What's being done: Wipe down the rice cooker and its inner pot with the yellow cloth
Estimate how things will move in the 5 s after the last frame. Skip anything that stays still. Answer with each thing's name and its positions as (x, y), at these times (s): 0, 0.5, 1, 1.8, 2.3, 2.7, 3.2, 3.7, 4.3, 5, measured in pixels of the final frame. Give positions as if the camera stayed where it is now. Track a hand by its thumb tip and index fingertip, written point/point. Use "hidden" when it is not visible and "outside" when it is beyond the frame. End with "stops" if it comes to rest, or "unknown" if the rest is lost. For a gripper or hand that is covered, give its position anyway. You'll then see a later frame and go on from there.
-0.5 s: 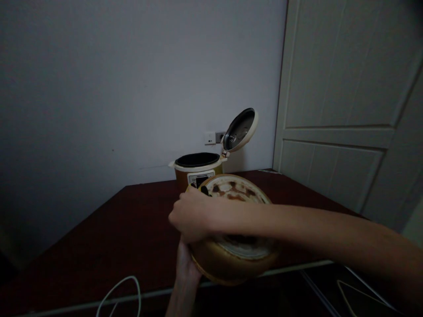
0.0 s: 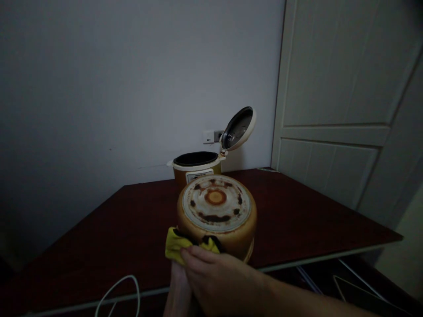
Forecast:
gold rice cooker inner pot: (217, 217) (209, 224) (213, 228) (210, 229) (208, 228) (207, 228) (208, 228) (209, 228) (204, 225) (212, 228)
yellow cloth: (187, 245) (253, 214) (226, 177) (184, 203) (197, 216) (183, 194) (227, 203) (179, 207) (220, 212) (240, 188)
left hand: (169, 267)/(179, 243) (187, 233)/(194, 218) (188, 230)/(195, 217) (182, 230)/(188, 222) (180, 232)/(185, 224) stops
right hand: (190, 294)/(188, 277) (248, 224)/(250, 206) (229, 173)/(222, 178) (188, 212)/(183, 203) (196, 238)/(188, 222) (182, 206)/(176, 196) (228, 212)/(224, 201) (174, 225)/(168, 209) (219, 227)/(213, 214) (239, 186)/(235, 187)

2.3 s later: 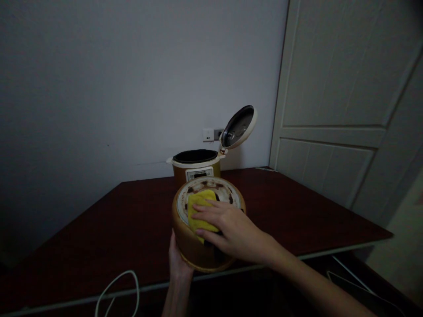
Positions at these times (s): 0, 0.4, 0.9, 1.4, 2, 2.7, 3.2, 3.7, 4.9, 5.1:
gold rice cooker inner pot: (208, 225) (207, 225) (208, 225) (209, 225) (204, 222) (212, 225) (204, 218) (213, 213) (215, 220) (216, 218)
yellow cloth: (202, 212) (188, 190) (232, 199) (184, 203) (225, 208) (243, 185) (267, 208) stops
left hand: (180, 229)/(185, 221) (179, 228)/(184, 218) (178, 229)/(185, 220) (177, 230)/(181, 220) (177, 228)/(185, 218) (178, 230)/(184, 219) (173, 227)/(178, 216) (167, 199)/(173, 204) (164, 209)/(182, 204) (170, 206)/(187, 197)
right hand: (198, 234)/(190, 218) (183, 203)/(177, 193) (229, 209)/(224, 199) (176, 221)/(169, 206) (220, 224)/(214, 211) (239, 184)/(235, 185) (241, 190)/(238, 194) (251, 175)/(230, 189) (253, 245)/(244, 196) (247, 243)/(241, 201)

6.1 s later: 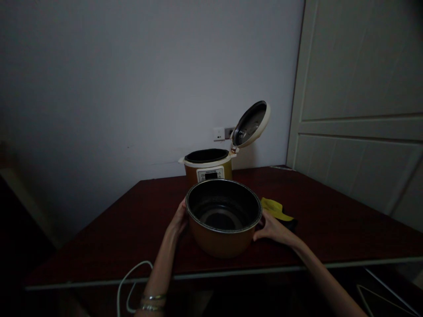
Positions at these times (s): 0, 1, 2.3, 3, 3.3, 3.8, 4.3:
yellow cloth: (276, 210) (269, 212) (175, 203) (213, 186) (193, 189) (247, 206) (277, 202)
left hand: (185, 203)/(195, 196) (184, 207)/(192, 197) (197, 238)/(192, 202) (198, 238)/(189, 201) (198, 237)/(190, 202) (197, 237)/(190, 202) (191, 239)/(191, 206)
right hand: (252, 239)/(245, 202) (265, 216)/(265, 203) (184, 206)/(182, 203) (225, 194)/(224, 193) (209, 191)/(210, 193) (255, 201)/(261, 203) (271, 195)/(269, 190)

